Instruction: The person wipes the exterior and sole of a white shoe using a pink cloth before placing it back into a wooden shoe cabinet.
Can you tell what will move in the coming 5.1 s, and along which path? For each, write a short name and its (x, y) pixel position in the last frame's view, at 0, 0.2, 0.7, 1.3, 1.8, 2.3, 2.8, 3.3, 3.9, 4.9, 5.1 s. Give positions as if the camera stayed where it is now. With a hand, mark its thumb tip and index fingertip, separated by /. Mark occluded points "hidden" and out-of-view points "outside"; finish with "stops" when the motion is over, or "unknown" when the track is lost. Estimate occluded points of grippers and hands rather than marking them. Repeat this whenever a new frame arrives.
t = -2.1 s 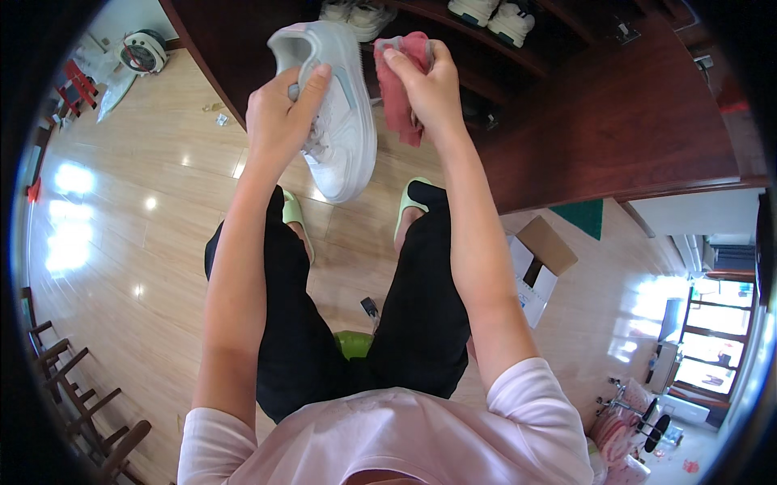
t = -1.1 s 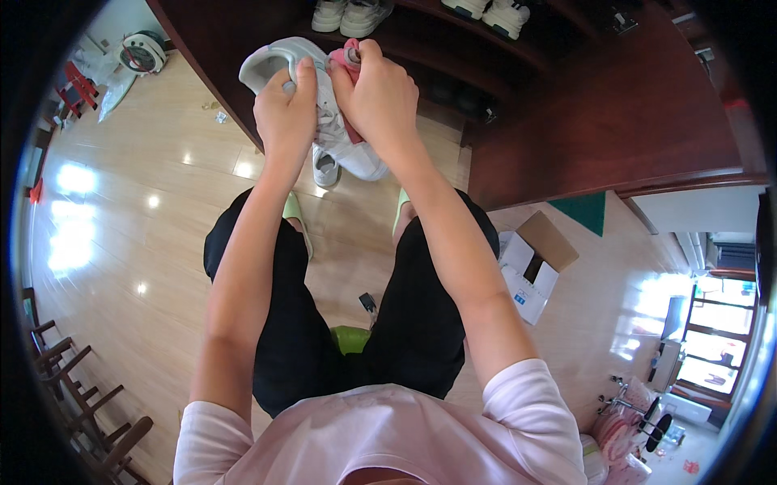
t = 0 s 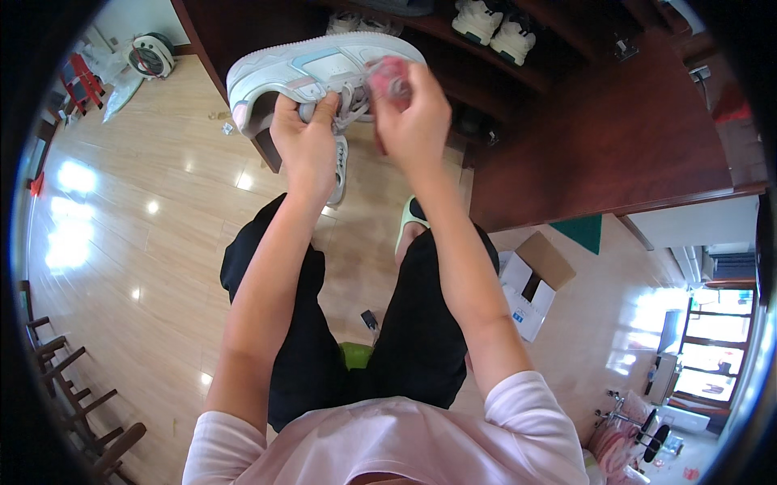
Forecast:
white sneaker with blue and pink accents: (325, 73) (325, 72) (331, 75) (329, 68) (318, 68) (333, 71) (360, 93) (337, 87) (342, 82) (339, 95) (342, 105)
pink cloth: (386, 82) (372, 83) (357, 86) (354, 96) (358, 86) (383, 89) (402, 86) (360, 110) (386, 109) (378, 95) (389, 102)
left hand: (333, 92)/(324, 78) (330, 92)/(322, 79) (330, 91)/(328, 82) (315, 87)/(318, 82) (319, 91)/(323, 83) (327, 89)/(330, 80) (350, 105)/(353, 91) (338, 104)/(340, 89) (326, 83)/(312, 62) (333, 91)/(333, 89) (326, 85)/(334, 91)
right hand: (366, 88)/(385, 72) (365, 87)/(383, 70) (347, 99)/(362, 73) (356, 103)/(363, 78) (368, 98)/(372, 75) (374, 85)/(390, 69) (379, 87)/(396, 68) (353, 107)/(372, 95) (395, 74)/(391, 73) (365, 99)/(388, 77) (363, 106)/(383, 81)

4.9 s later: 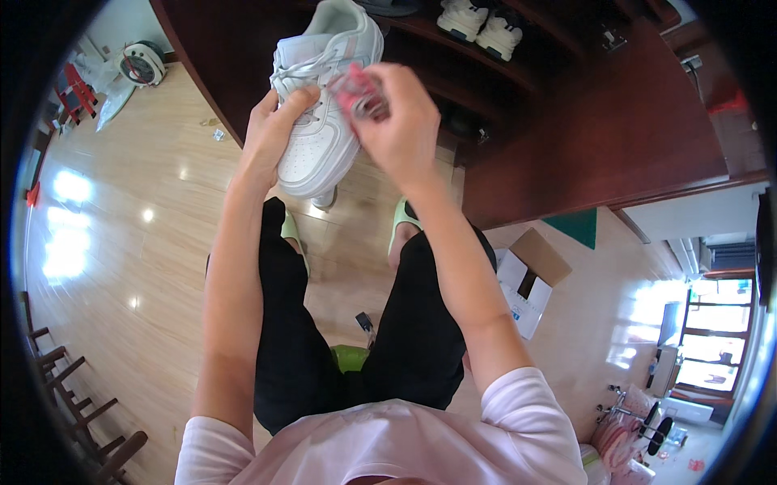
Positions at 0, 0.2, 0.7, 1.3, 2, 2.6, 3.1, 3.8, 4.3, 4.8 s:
white sneaker with blue and pink accents: (323, 97) (326, 106) (327, 113) (314, 99) (315, 105) (339, 130) (350, 132) (351, 134) (360, 133) (322, 115)
pink cloth: (361, 95) (371, 101) (363, 103) (350, 121) (351, 122) (429, 63) (429, 70) (428, 60) (427, 72) (374, 98)
left hand: (316, 93)/(318, 90) (309, 87)/(319, 93) (315, 87)/(326, 93) (299, 83)/(305, 86) (279, 85)/(315, 88) (302, 106)/(328, 110) (322, 111)/(336, 114) (325, 116)/(340, 116) (335, 118)/(337, 124) (293, 96)/(322, 97)
right hand: (348, 100)/(369, 76) (345, 107)/(364, 81) (353, 106)/(368, 81) (324, 128)/(339, 104) (334, 121)/(343, 91) (405, 58)/(425, 57) (420, 58)/(425, 68) (420, 59)/(431, 62) (418, 62)/(423, 69) (369, 89)/(386, 82)

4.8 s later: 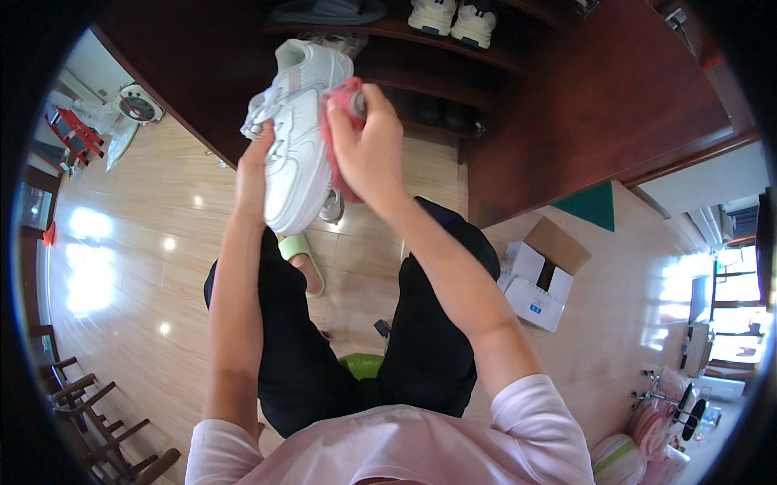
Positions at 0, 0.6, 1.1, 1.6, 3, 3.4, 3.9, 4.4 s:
white sneaker with blue and pink accents: (300, 136) (305, 139) (298, 122) (304, 128) (278, 117) (268, 113) (276, 119) (323, 141)
pink cloth: (341, 112) (378, 68) (340, 102) (340, 100) (329, 105) (319, 117) (307, 144) (391, 77)
left hand: (268, 123)/(298, 118) (277, 130)/(305, 128) (267, 112)/(289, 104) (276, 112)/(290, 112) (246, 109)/(257, 100) (242, 111)/(248, 101) (244, 114)/(275, 106) (285, 125)/(310, 127)
right hand: (333, 104)/(352, 93) (366, 63)/(384, 58) (324, 114)/(343, 96) (321, 108)/(341, 97) (298, 106)/(320, 93) (293, 125)/(313, 106) (291, 140)/(304, 120) (363, 71)/(377, 69)

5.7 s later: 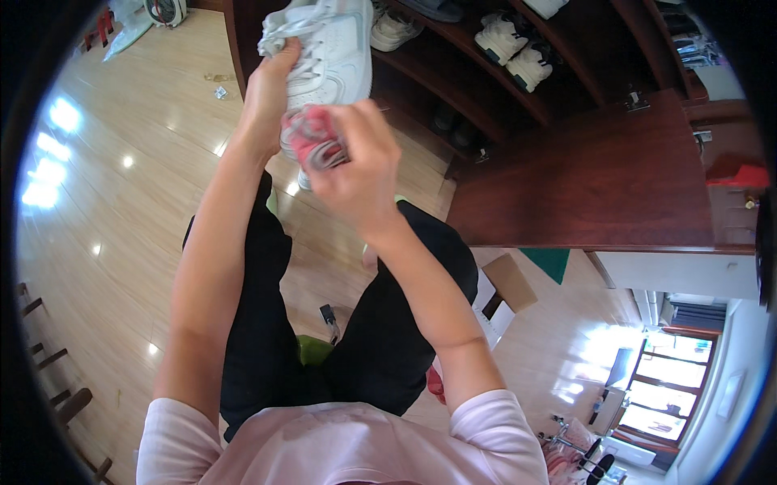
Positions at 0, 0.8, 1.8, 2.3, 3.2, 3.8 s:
white sneaker with blue and pink accents: (328, 61) (365, 86) (342, 60) (357, 42) (394, 99) (408, 108)
pink cloth: (316, 136) (428, 90) (343, 138) (327, 158) (473, 108) (510, 132)
left hand: (303, 40)/(330, 50) (336, 47)/(363, 60) (302, 41)/(338, 44) (329, 55)/(361, 66) (384, 111)/(374, 103) (393, 113)/(383, 106)
right hand: (318, 130)/(337, 115) (395, 78)/(419, 79) (324, 144)/(343, 104) (330, 167)/(337, 115) (458, 95)/(477, 93) (531, 104)/(522, 98)

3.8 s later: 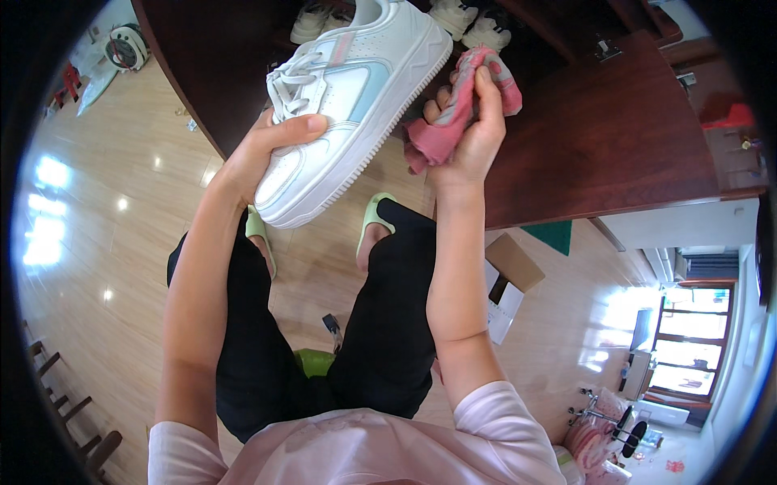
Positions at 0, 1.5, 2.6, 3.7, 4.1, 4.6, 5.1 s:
white sneaker with blue and pink accents: (346, 107) (327, 107) (307, 98) (270, 85) (253, 85) (261, 91) (244, 84)
pink cloth: (461, 107) (421, 89) (335, 109) (329, 111) (334, 107) (345, 92) (308, 117)
left hand: (323, 117)/(326, 110) (302, 118)/(308, 109) (281, 79)/(298, 82) (263, 79)/(275, 77) (263, 84)/(262, 77) (286, 100)/(277, 90) (273, 100)/(258, 89)
right hand: (478, 71)/(467, 67) (406, 77)/(423, 68) (315, 119)/(330, 88) (311, 115)/(330, 94) (319, 111)/(339, 85) (327, 112)/(348, 90) (307, 135)/(325, 114)

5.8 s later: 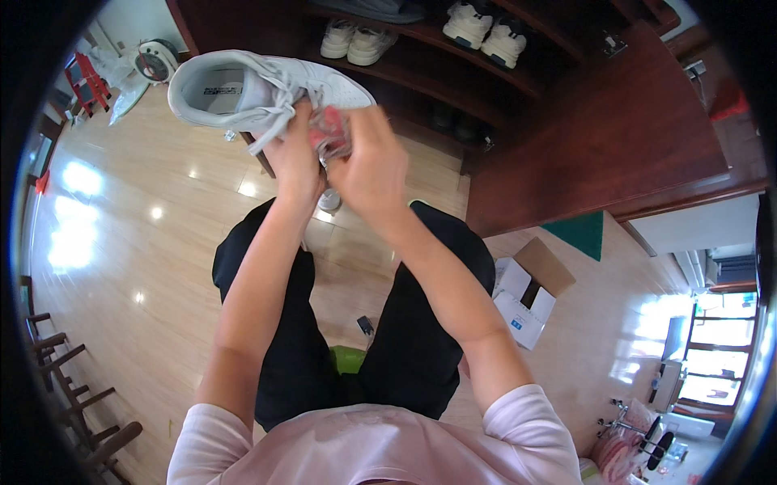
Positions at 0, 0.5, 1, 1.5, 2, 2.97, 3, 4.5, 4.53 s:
white sneaker with blue and pink accents: (277, 92) (273, 96) (280, 87) (255, 90) (298, 78) (322, 102) (321, 101) (334, 80) (330, 83)
pink cloth: (329, 133) (352, 89) (370, 94) (319, 137) (338, 129) (314, 164) (315, 162) (383, 108) (380, 109)
left hand: (307, 101)/(291, 91) (303, 100)/(282, 87) (301, 93)/(296, 81) (292, 89)/(284, 87) (307, 82)/(306, 75) (296, 90)/(332, 101) (297, 91)/(331, 102) (341, 134)/(307, 72) (352, 135)/(308, 74)
right hand: (337, 140)/(347, 117) (355, 105)/(363, 82) (357, 87)/(368, 78) (310, 143)/(321, 112) (328, 123)/(344, 101) (311, 152)/(317, 129) (311, 153)/(318, 130) (361, 111)/(384, 93) (359, 113)/(383, 92)

